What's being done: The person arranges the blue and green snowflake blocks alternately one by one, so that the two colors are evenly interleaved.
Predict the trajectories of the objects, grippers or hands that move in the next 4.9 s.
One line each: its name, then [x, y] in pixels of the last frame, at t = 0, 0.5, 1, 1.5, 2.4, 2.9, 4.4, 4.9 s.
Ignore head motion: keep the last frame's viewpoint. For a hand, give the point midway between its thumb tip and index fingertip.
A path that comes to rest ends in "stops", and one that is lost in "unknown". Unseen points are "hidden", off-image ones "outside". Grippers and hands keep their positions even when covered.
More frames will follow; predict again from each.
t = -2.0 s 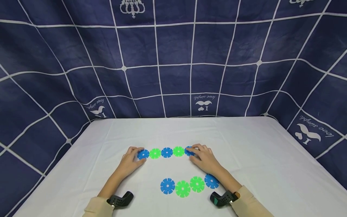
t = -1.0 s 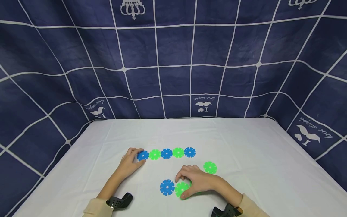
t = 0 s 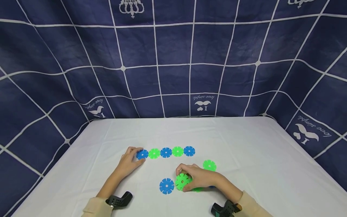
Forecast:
green snowflake block: [184, 182] [185, 168] [196, 152] [203, 149] stops
right hand: [178, 187] [180, 169] [194, 150] [201, 147] [199, 154] [198, 153] [183, 162] [165, 181]

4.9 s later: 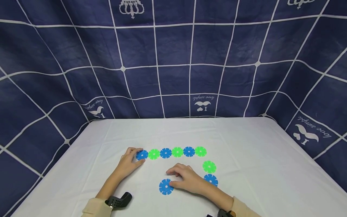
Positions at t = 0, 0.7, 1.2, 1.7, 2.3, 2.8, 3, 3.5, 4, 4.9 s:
blue snowflake block: [166, 187] [166, 185] [169, 183] [172, 176] [195, 153] [216, 147] [215, 148] [214, 149] stops
right hand: [165, 182] [165, 185] [167, 185] [170, 176] [194, 153] [216, 146] [215, 147] [214, 147] [210, 151] [210, 151]

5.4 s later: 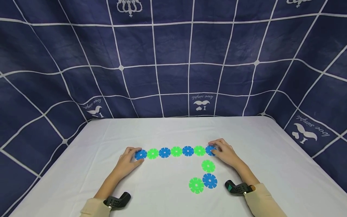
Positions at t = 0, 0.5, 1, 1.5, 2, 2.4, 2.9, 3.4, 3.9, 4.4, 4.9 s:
green snowflake block: [208, 166] [208, 166] [208, 166] [208, 166] [209, 166] [209, 165] [209, 165] [212, 162] [222, 151] [225, 150] [224, 150]
right hand: [210, 148] [206, 144] [205, 157] [207, 164] [205, 167] [206, 167] [207, 167] [209, 161] [220, 150] [225, 148] [225, 150]

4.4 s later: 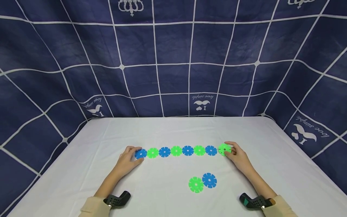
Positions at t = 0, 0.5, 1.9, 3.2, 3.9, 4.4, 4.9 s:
blue snowflake block: [209, 180] [209, 180] [209, 180] [209, 180] [210, 178] [212, 177] [219, 166]
right hand: [225, 148] [225, 150] [221, 154] [206, 180] [207, 182] [208, 179] [215, 165]

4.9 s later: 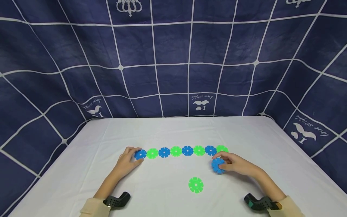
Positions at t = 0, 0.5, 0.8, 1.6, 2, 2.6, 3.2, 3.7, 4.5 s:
blue snowflake block: [219, 166] [230, 152] [233, 149] stops
right hand: [215, 165] [227, 150] [231, 146] [235, 149] [234, 151] [234, 151] [233, 151] [226, 150] [197, 177]

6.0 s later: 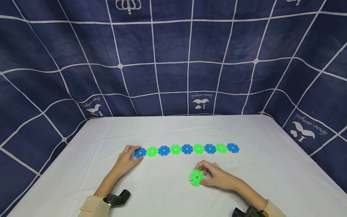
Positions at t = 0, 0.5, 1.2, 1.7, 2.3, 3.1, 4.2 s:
green snowflake block: [197, 177] [200, 176] [220, 156] [237, 146] [246, 145] stops
right hand: [196, 179] [200, 176] [220, 156] [237, 145] [249, 143] [245, 147] [244, 147]

